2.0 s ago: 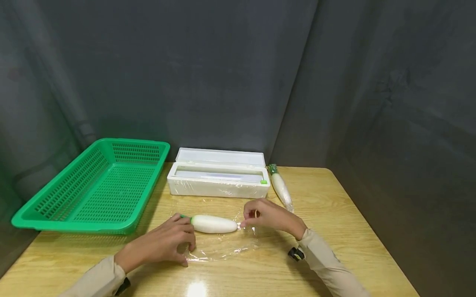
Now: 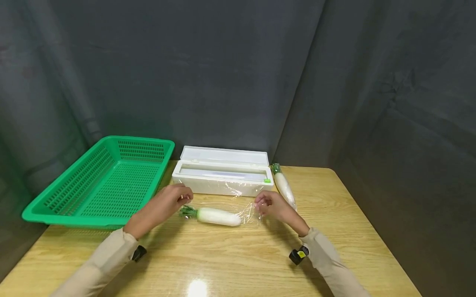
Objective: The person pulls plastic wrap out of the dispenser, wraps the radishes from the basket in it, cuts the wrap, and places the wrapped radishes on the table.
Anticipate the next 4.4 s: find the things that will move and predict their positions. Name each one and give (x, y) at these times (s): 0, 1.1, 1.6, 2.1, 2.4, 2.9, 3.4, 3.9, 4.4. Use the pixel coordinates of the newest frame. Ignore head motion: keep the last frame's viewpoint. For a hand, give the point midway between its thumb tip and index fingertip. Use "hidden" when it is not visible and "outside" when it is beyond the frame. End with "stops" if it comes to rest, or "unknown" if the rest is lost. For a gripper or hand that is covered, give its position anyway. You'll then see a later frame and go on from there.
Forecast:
white radish with green top: (216, 217) (218, 217) (218, 216) (218, 214) (218, 213) (218, 211) (216, 208) stops
left hand: (191, 203) (207, 214) (212, 220) (211, 215) (211, 214) (212, 212) (213, 209) stops
right hand: (260, 207) (248, 212) (236, 225) (235, 222) (233, 224) (234, 220) (228, 213) (229, 213) (239, 210)

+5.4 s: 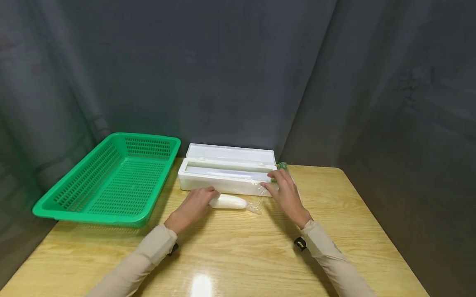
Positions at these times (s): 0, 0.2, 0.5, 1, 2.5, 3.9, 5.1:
small green cutter slider: (274, 180) (274, 180) (274, 180) (274, 180) (275, 180) (261, 179) (226, 174)
left hand: (215, 204) (218, 204) (220, 204) (242, 197) (279, 181) (264, 181) (228, 176)

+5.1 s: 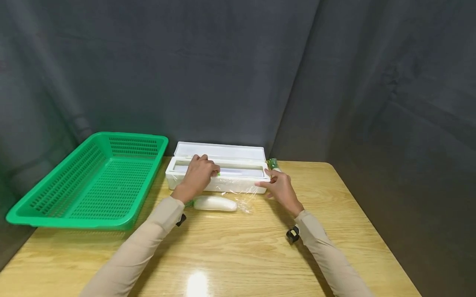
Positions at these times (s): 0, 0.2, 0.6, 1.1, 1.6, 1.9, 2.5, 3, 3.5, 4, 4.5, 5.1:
white radish with green top: (213, 203) (213, 203) (213, 203) (213, 203) (213, 203) (213, 203) (213, 203) (219, 208) (220, 204) (219, 203) (223, 208) (223, 209)
clear plastic wrap sheet: (217, 199) (217, 199) (217, 199) (217, 199) (217, 199) (217, 199) (217, 199) (223, 205) (224, 202) (223, 202) (225, 207) (225, 206)
small green cutter slider: (216, 172) (199, 173) hidden hidden hidden hidden hidden (171, 170) stops
left hand: (219, 174) (202, 172) (204, 173) (199, 172) (191, 162) (182, 165) (197, 167) (218, 209) (216, 205) (216, 204) (223, 211) (224, 212)
right hand: (263, 177) (263, 177) (262, 177) (263, 177) (263, 178) (262, 177) (263, 177) (263, 177) (265, 179) (255, 182) (232, 213) (235, 218)

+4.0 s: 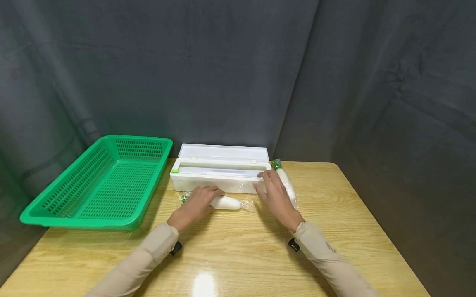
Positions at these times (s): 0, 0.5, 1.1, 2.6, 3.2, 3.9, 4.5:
white radish with green top: (221, 203) (225, 208) (226, 209) (227, 215) (225, 208) (228, 201) (230, 198)
clear plastic wrap sheet: (224, 201) (226, 207) (227, 207) (228, 214) (226, 207) (229, 200) (232, 198)
left hand: (220, 204) (227, 211) (228, 212) (227, 218) (225, 206) stops
right hand: (258, 183) (236, 213) (239, 218) (241, 224) (235, 211) (242, 204) (249, 202)

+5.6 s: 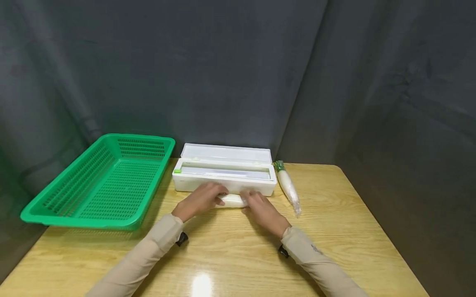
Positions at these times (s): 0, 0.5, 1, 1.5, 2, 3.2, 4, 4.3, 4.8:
white radish with green top: (231, 200) (225, 201) (225, 200) (225, 200) (225, 198) (224, 204) (224, 202) (228, 202) (239, 194)
left hand: (228, 203) (208, 205) (201, 200) (206, 201) (207, 198) (218, 204) (203, 177) (195, 172) (191, 172)
right hand: (246, 207) (246, 209) (246, 209) (246, 210) (242, 203) (231, 206) (235, 207) (239, 206) (250, 198)

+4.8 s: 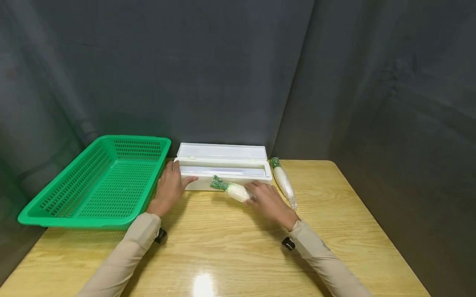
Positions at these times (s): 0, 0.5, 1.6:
white radish with green top: (236, 191) (259, 174) (300, 174)
clear plastic wrap sheet: (236, 191) (259, 174) (300, 174)
right hand: (246, 195) (269, 181) (305, 179)

